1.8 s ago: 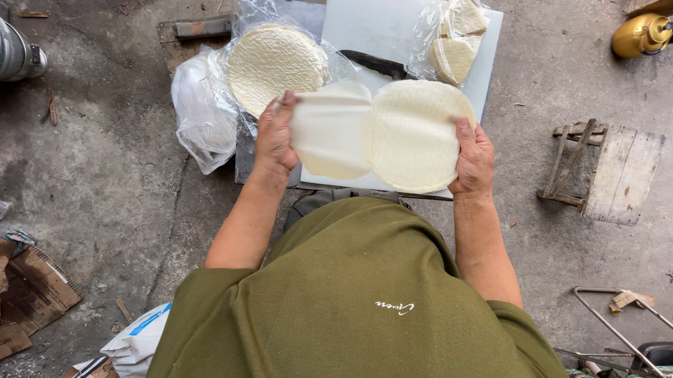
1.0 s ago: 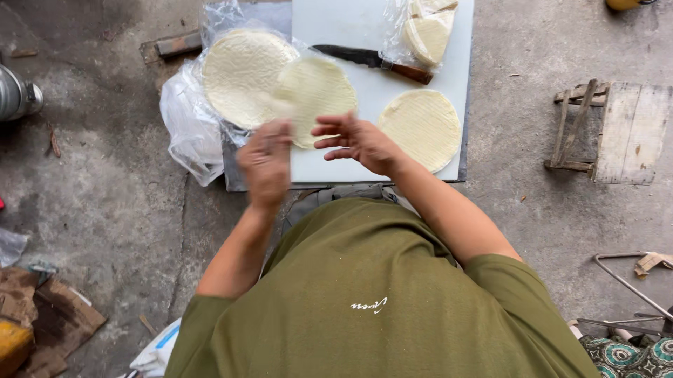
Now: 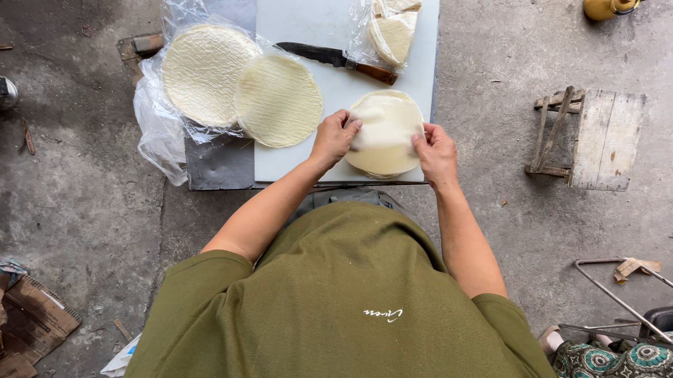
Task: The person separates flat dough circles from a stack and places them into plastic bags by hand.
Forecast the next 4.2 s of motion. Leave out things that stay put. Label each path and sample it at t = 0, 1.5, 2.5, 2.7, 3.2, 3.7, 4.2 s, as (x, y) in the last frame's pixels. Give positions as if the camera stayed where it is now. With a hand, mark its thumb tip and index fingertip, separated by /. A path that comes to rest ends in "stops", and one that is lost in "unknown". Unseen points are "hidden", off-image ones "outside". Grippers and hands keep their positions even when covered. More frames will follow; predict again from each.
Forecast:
thin round dough wrapper: (279, 100) (279, 100) (279, 100) (279, 100) (279, 100) (280, 101) (284, 123)
left hand: (359, 123)/(355, 122) (354, 110)/(360, 113) (361, 123)/(360, 108) (355, 133)/(347, 113) (338, 126)/(324, 101) (276, 92)/(261, 75) (315, 145)/(305, 127)
right hand: (414, 135)/(416, 127) (419, 124)/(421, 120) (417, 132)/(418, 127) (419, 136)/(422, 134) (419, 137)/(432, 135) (379, 129)/(384, 123) (326, 115)/(322, 114)

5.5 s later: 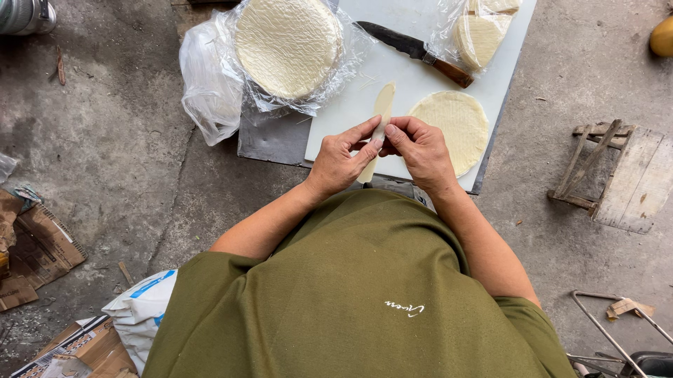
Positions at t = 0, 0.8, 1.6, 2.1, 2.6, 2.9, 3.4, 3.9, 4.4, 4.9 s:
thin round dough wrapper: (376, 131) (356, 138) (356, 148) (365, 118) (377, 145) (383, 137) (384, 125) (387, 143) (398, 135) (404, 154)
left hand: (379, 145)/(379, 118) (362, 145)/(363, 122) (352, 140)/(358, 132) (364, 131)/(366, 127) (369, 122)/(368, 110) (378, 119)/(379, 121) (391, 130)/(387, 126) (391, 127)/(388, 113) (393, 132)/(391, 127) (402, 114)/(398, 114)
right hand: (390, 128)/(382, 126) (371, 134)/(369, 133) (359, 145)/(360, 140) (372, 132)/(375, 127) (383, 133)/(387, 129) (391, 135)/(393, 132) (400, 124)/(402, 112) (402, 136)/(399, 132) (413, 120)/(408, 112) (413, 129)/(408, 121)

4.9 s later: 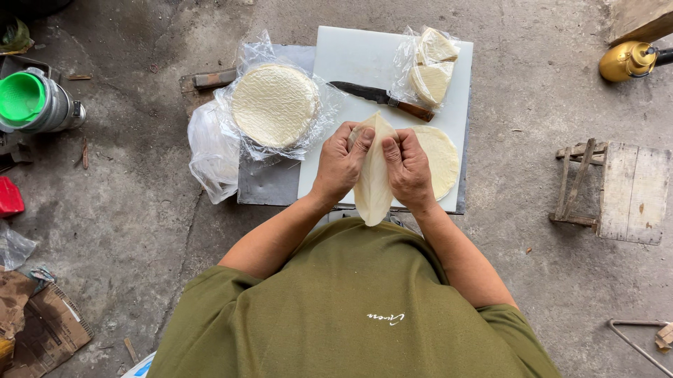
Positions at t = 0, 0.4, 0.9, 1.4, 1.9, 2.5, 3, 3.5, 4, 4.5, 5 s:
thin round dough wrapper: (382, 168) (405, 160) (431, 170) (441, 147) (419, 156) (435, 147) (435, 147) hidden hidden hidden hidden
thin round dough wrapper: (364, 168) (376, 158) (336, 145) (285, 137) (293, 144) (409, 148) (416, 165) (425, 155) (417, 155) stops
left hand: (372, 135)/(372, 137) (362, 129)/(367, 134) (288, 109)/(291, 114) (252, 109)/(260, 110) (266, 115)/(272, 119) (413, 168)/(413, 159) (392, 155)/(386, 149) (394, 137)/(386, 143) (381, 148)/(377, 137) stops
right hand: (385, 146)/(382, 141) (426, 135)/(419, 135) (487, 153)/(482, 155) (413, 153)/(416, 153) (392, 171)/(391, 163) (451, 159)/(419, 152) (430, 164)/(421, 156) (415, 181)/(402, 157) (405, 195)/(401, 173) (433, 175)/(444, 172) (438, 175)/(448, 171)

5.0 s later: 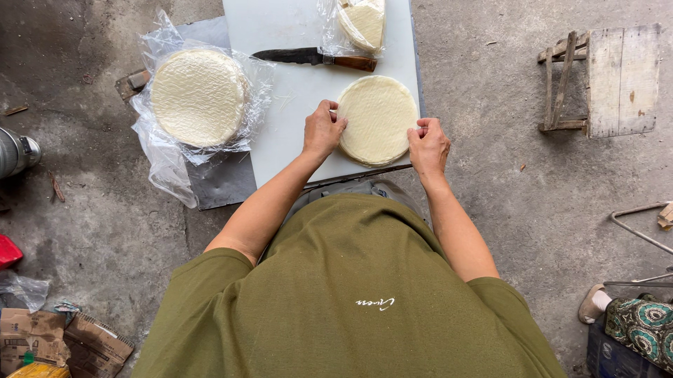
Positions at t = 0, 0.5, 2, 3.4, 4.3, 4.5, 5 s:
stack of round dough wrappers: (199, 97) (199, 97) (181, 103) (173, 159) (184, 155) (183, 156) (199, 152)
clear plastic bag: (203, 99) (203, 99) (183, 104) (166, 153) (184, 149) (185, 149) (201, 146)
left hand: (345, 120)/(336, 108) (345, 125)/(333, 103) (263, 112)/(244, 104) (226, 129)/(234, 138) (292, 133)/(294, 133) (281, 129)/(285, 130) (273, 126)/(279, 128)
right hand: (409, 129)/(420, 122) (412, 128)/(422, 120) (374, 140)/(382, 123) (262, 113)/(268, 111) (276, 83)/(294, 103) (283, 83)/(295, 98) (301, 125)/(312, 126)

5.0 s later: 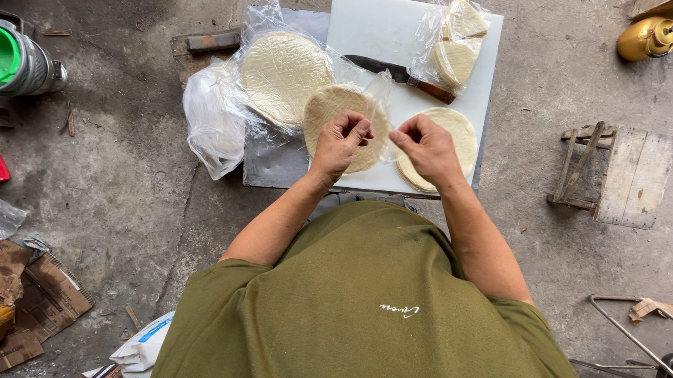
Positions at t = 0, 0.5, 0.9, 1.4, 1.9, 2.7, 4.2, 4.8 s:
stack of round dough wrappers: (345, 128) (339, 136) (363, 136) (367, 141) (381, 148) (380, 150) (391, 135) (381, 159)
clear plastic bag: (354, 123) (345, 129) (378, 134) (372, 136) (402, 158) (392, 150) (394, 132) (396, 170)
left hand: (366, 123)/(368, 127) (387, 142)/(386, 140) (415, 161)/(418, 155) (430, 170)/(431, 166) (371, 121)/(362, 81) (355, 92)/(348, 94) (457, 187)/(463, 168) (345, 100)/(367, 98)
right hand: (394, 130)/(402, 135) (379, 138)/(365, 125) (356, 153)/(359, 103) (350, 163)/(356, 115) (393, 137)/(373, 98) (436, 145)/(411, 136) (363, 139)/(373, 104) (360, 190)/(373, 126)

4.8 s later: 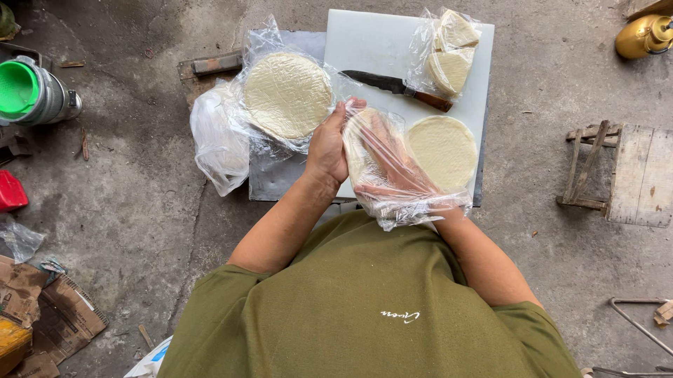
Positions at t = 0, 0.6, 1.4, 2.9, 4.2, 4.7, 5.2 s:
stack of round dough wrappers: (376, 160) (392, 154) (408, 156) (479, 125) (363, 112) (367, 114) (376, 122)
clear plastic bag: (391, 170) (413, 160) (427, 157) (328, 103) (308, 100) stops
left hand: (339, 104)/(360, 101) (431, 191)/(416, 131) (397, 148)/(398, 132) (335, 123)/(328, 89) (343, 135)/(346, 93) (360, 151)/(352, 99) (346, 144)/(365, 112)
right hand: (356, 191)/(367, 127) (430, 127)/(402, 128) (420, 157)/(415, 135) (520, 148)/(519, 120) (352, 146)/(354, 136) (364, 139)/(361, 133) (357, 142)/(368, 127)

